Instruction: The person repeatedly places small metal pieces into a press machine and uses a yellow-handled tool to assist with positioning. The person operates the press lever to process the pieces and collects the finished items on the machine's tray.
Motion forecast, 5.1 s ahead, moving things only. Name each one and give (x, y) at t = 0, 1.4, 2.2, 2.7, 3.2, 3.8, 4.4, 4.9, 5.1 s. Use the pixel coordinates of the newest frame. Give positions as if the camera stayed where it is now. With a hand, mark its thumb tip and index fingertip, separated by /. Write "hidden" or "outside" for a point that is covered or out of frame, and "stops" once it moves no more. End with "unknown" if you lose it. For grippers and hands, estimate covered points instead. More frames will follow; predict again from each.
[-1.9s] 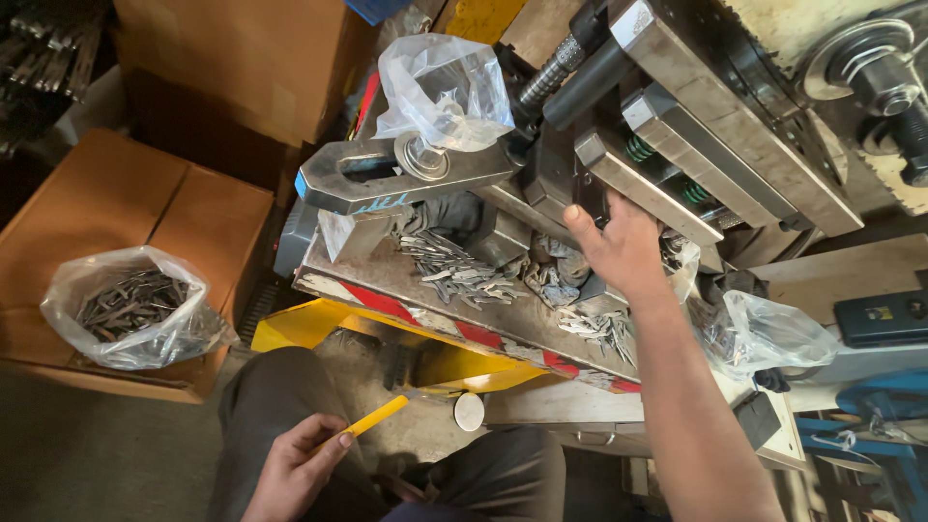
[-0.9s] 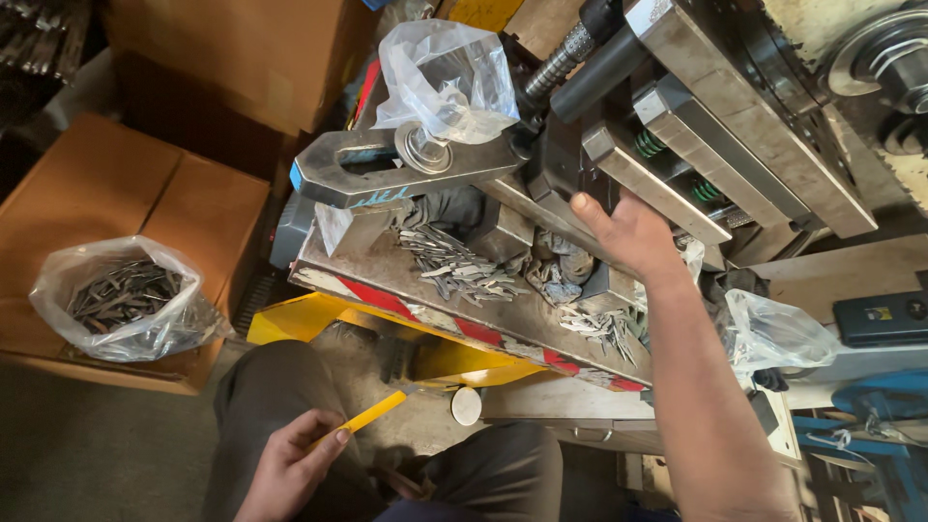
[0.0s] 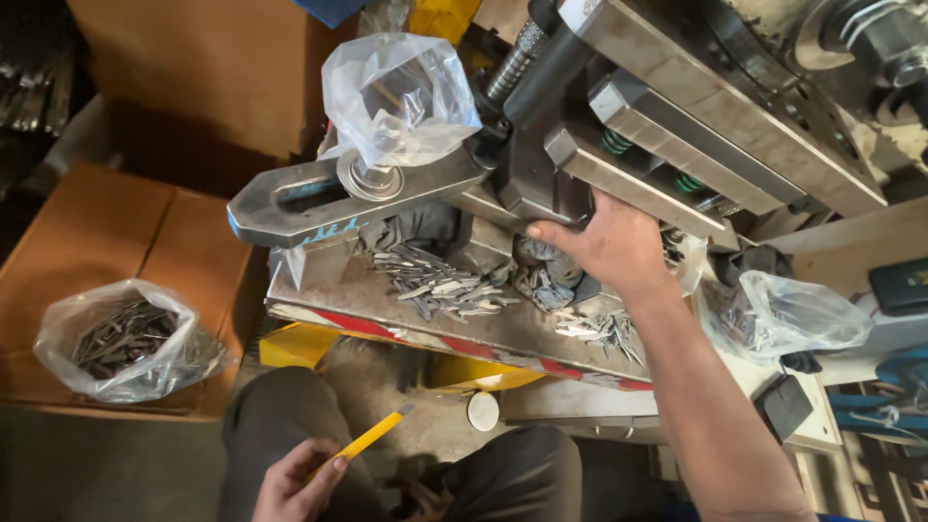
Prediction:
yellow-handled utility knife: (371, 435) (363, 450) (379, 476) (370, 473) (390, 451) (536, 215) (531, 215) (566, 221) (565, 219)
left hand: (341, 464)/(339, 458) (339, 475)/(337, 464) (364, 481)/(351, 471) (365, 476)/(370, 488) (361, 472)/(362, 467) (523, 214)/(518, 206) (513, 221)/(506, 215) (546, 228)/(534, 220) (548, 221)/(536, 212)
right hand: (532, 236)/(581, 163) (537, 352)/(537, 340) (547, 376)/(551, 381) (555, 378)/(557, 382) (566, 392)/(572, 396) (568, 395)/(573, 397) (552, 385)/(565, 390) (547, 375)/(556, 379) (548, 379)/(558, 383)

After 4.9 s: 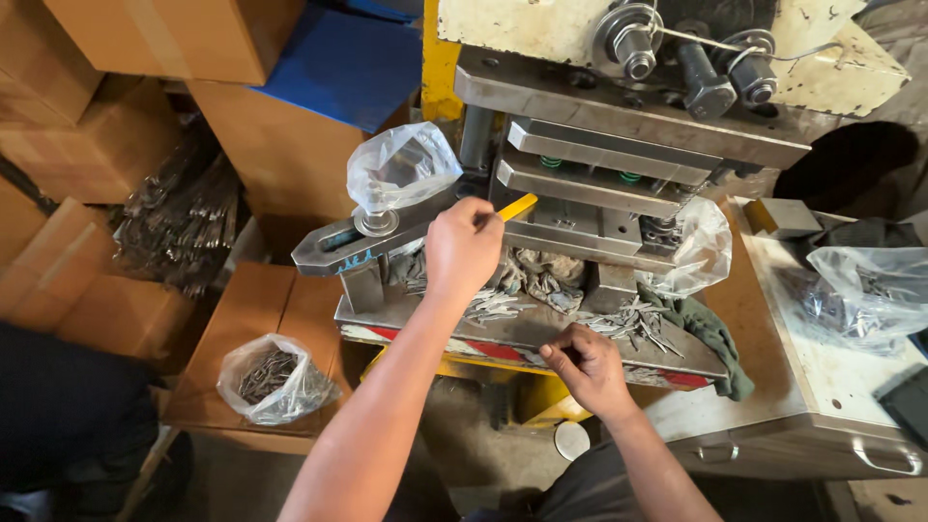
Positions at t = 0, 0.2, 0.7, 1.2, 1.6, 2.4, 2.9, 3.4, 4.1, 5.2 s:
yellow-handled utility knife: (515, 209) (516, 207) (513, 207) (459, 331) (431, 429) (434, 433) (430, 437) (432, 432) (426, 433) (425, 433)
left hand: (494, 218)/(489, 214) (496, 212)/(491, 207) (493, 219)/(494, 218) (419, 361)/(424, 361) (403, 451)/(403, 454) (414, 445)/(410, 446) (409, 451)/(407, 450) (406, 453)/(407, 452) stops
right hand: (544, 350)/(556, 354) (543, 353)/(556, 357) (540, 352)/(555, 354) (543, 325)/(549, 311) (463, 221)/(493, 153) (368, 155)/(352, 126) (464, 244)/(495, 177) (476, 222)/(506, 162) (489, 224)/(523, 172) (473, 225)/(504, 179)

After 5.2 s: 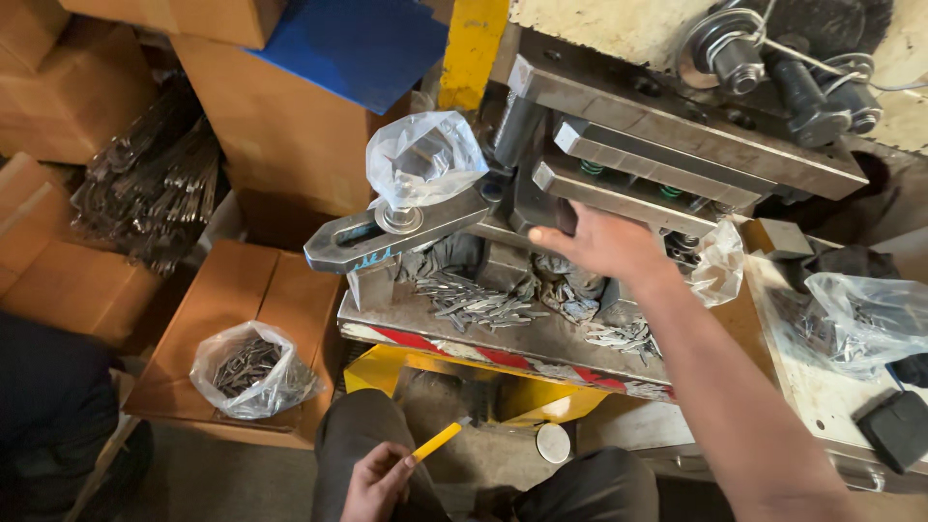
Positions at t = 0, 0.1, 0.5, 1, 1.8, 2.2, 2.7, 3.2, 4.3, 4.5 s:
small flat metal piece: hidden hidden (550, 214) (552, 210) hidden hidden hidden hidden (588, 283) (602, 221)
right hand: (532, 238)/(558, 191) (524, 243)/(555, 202) (541, 231)/(548, 222) (558, 232)/(564, 226) (535, 254)/(561, 174) (543, 241)/(563, 183) (551, 255)/(567, 178) (550, 253)/(583, 209) (594, 301)/(601, 289) (610, 252)/(609, 239)

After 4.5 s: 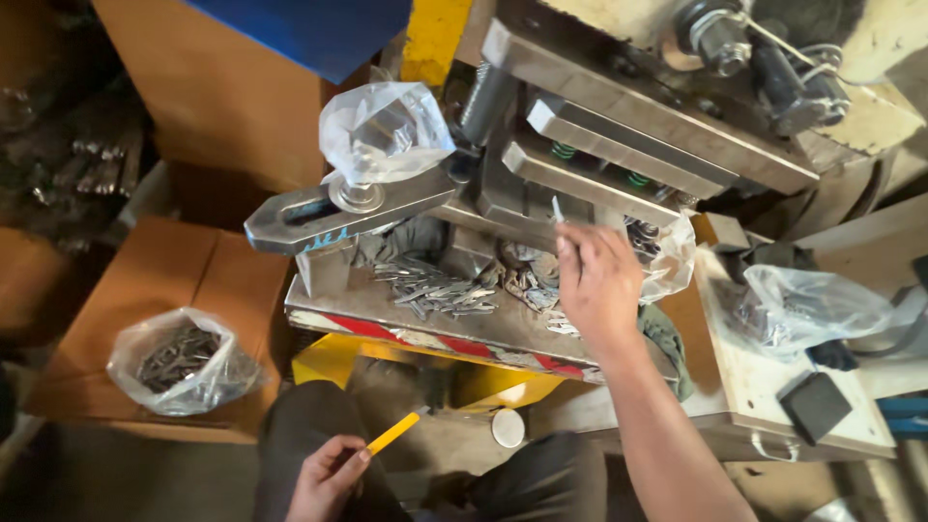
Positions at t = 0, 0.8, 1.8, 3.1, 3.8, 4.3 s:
right hand: (563, 242)/(563, 229) (515, 192)/(550, 152) (542, 188)/(581, 185) (554, 169)/(563, 160) (552, 164)/(563, 155) (572, 179)/(568, 159)

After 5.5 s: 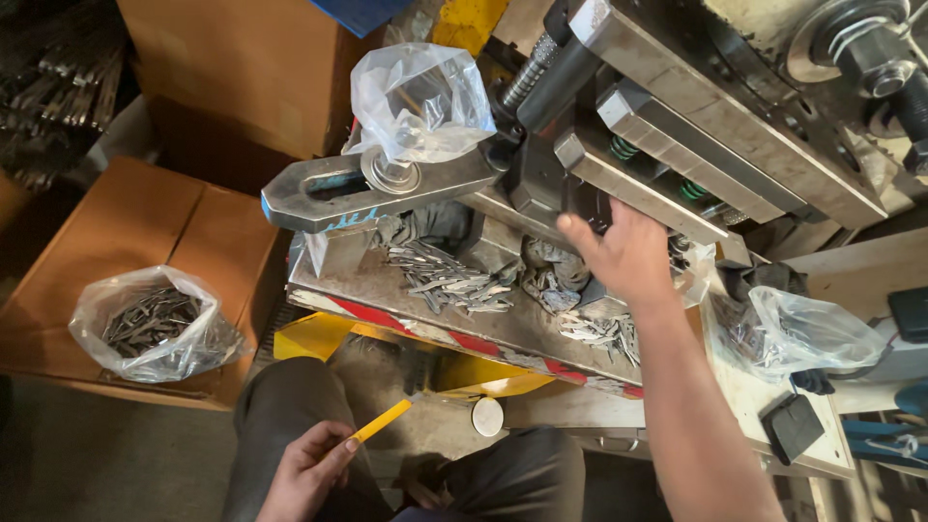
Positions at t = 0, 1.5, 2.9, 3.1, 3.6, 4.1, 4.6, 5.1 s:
yellow-handled utility knife: (380, 422) (384, 421) (591, 239) (591, 244) (542, 230) (542, 236) (558, 228) (552, 218)
left hand: (352, 446)/(355, 440) (354, 445)/(357, 441) (585, 244)/(576, 231) (584, 250)/(576, 236) (525, 246)/(521, 238) (532, 235)/(528, 230) (549, 228)/(544, 226) (540, 222)/(537, 217)
right hand: (561, 220)/(601, 173) (540, 229)/(601, 163) (544, 359)/(545, 351) (546, 368)/(547, 355) (611, 318)/(647, 286) (594, 292)/(631, 264) (621, 288)/(634, 287) (629, 316)/(653, 287)

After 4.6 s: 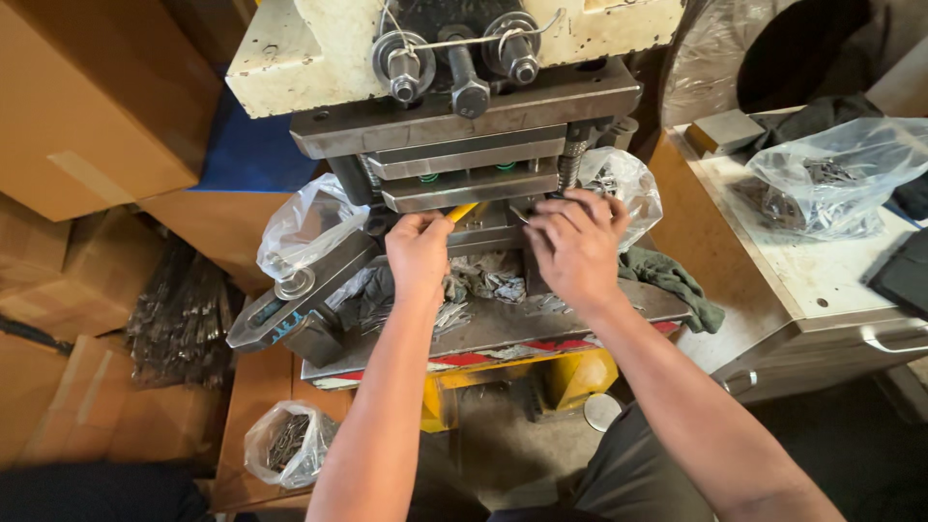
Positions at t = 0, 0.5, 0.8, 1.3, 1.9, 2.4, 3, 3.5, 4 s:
yellow-handled utility knife: (460, 213) (452, 208) (459, 215) (462, 216) (441, 345) (433, 443) (438, 445) (439, 445) (626, 413)
left hand: (448, 219)/(449, 219) (442, 219)/(441, 215) (448, 222)/(447, 217) (452, 228)/(450, 220) (415, 383)/(416, 379) (411, 471)/(412, 461) (421, 467)/(418, 457) (426, 466)/(424, 456) (597, 420)/(595, 418)
right hand: (535, 230)/(539, 224) (547, 253)/(550, 216) (462, 267)/(480, 198) (473, 253)/(478, 193) (504, 249)/(505, 211) (494, 246)/(489, 208) (493, 233)/(489, 201) (517, 225)/(516, 211) (458, 233)/(457, 193)

